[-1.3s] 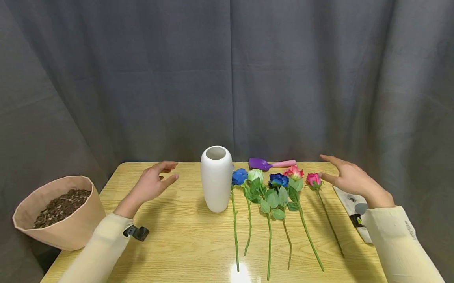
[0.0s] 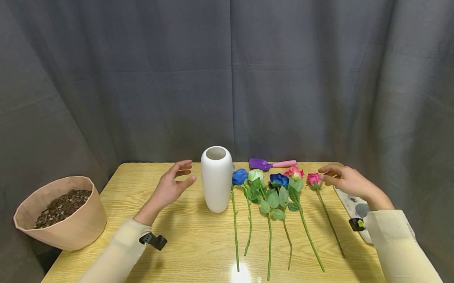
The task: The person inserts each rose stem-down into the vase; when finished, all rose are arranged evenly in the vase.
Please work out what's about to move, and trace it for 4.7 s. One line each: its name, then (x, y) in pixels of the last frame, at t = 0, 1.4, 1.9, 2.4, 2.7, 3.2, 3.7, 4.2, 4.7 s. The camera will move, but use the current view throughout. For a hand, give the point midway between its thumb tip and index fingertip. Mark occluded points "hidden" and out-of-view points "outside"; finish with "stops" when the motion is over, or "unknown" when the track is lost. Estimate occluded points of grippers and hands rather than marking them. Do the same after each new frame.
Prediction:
left hand: (197, 168) (208, 168) (208, 168) unknown
right hand: (315, 173) (316, 184) (317, 189) (319, 195) (321, 198) (321, 201) (321, 203) stops

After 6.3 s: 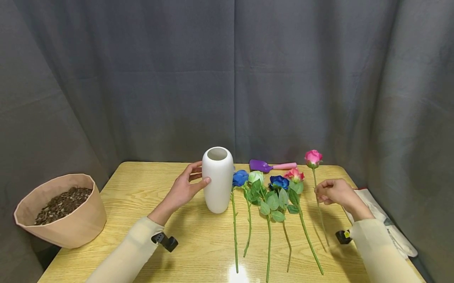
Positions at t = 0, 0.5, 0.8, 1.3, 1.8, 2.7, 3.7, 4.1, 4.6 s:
magenta rose with bare stem: (316, 193) (312, 185) (309, 181) (303, 175) (299, 169) (293, 159) (286, 148) (283, 145) hidden
right hand: (311, 188) (306, 179) (304, 175) (301, 170) (298, 164) (292, 155) (287, 146) (286, 142) unknown

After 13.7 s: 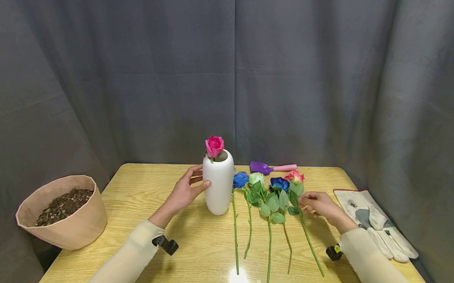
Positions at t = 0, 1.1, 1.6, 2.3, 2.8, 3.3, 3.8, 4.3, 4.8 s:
coral pink rose with leaves: (302, 215) (302, 215) (302, 215) (302, 215) (304, 214) (307, 209) (307, 200) (302, 190) (298, 182)
right hand: (295, 196) (300, 212) (300, 215) (300, 217) (303, 214) (305, 209) (304, 199) (299, 187) (296, 179)

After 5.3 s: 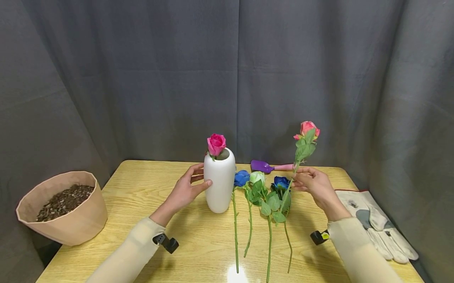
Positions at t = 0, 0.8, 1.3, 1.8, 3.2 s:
coral pink rose with leaves: (294, 172) (291, 164) (290, 157) (289, 150) (284, 135)
right hand: (291, 171) (289, 163) (287, 156) (287, 150) (281, 135)

